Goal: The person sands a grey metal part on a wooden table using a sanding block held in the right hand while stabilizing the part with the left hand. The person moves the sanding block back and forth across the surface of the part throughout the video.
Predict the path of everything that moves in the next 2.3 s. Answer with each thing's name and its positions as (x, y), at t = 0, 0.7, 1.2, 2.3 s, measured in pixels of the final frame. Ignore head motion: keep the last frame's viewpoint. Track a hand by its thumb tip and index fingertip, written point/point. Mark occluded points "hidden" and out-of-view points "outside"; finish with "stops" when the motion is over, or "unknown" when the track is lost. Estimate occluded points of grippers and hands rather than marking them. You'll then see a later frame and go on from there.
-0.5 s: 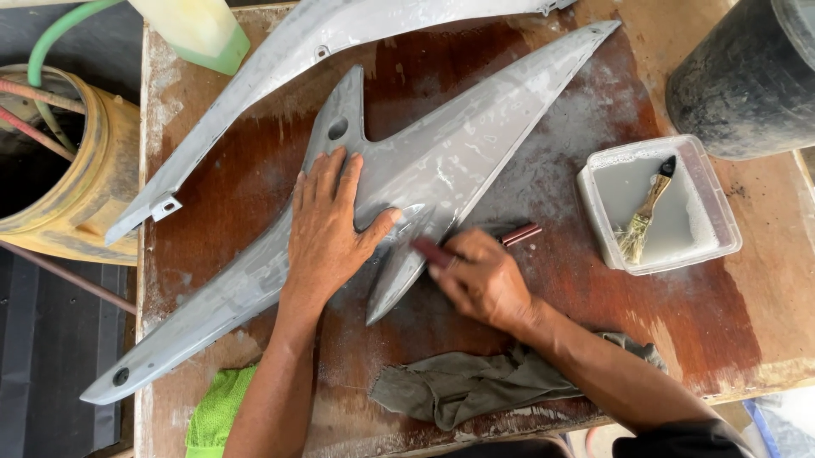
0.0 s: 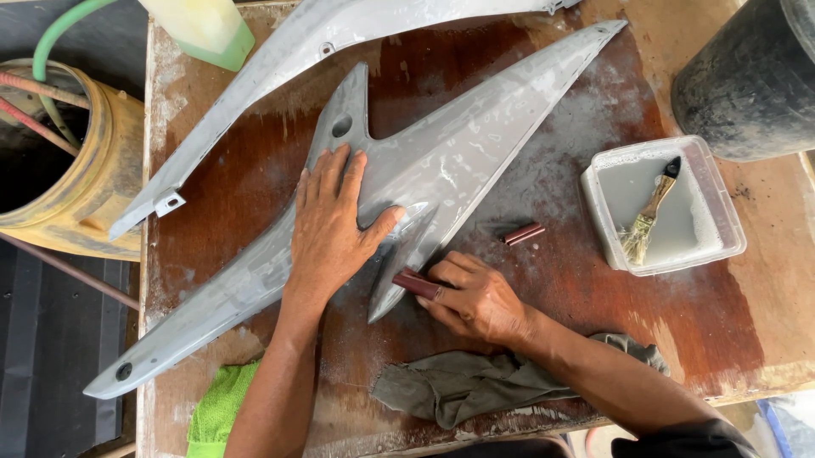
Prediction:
dark red sanding block: (418, 285) (441, 241) (445, 237) (459, 217)
right hand: (421, 292)/(427, 291) (443, 254)/(449, 255) (447, 250)/(454, 254) (458, 232)/(463, 235)

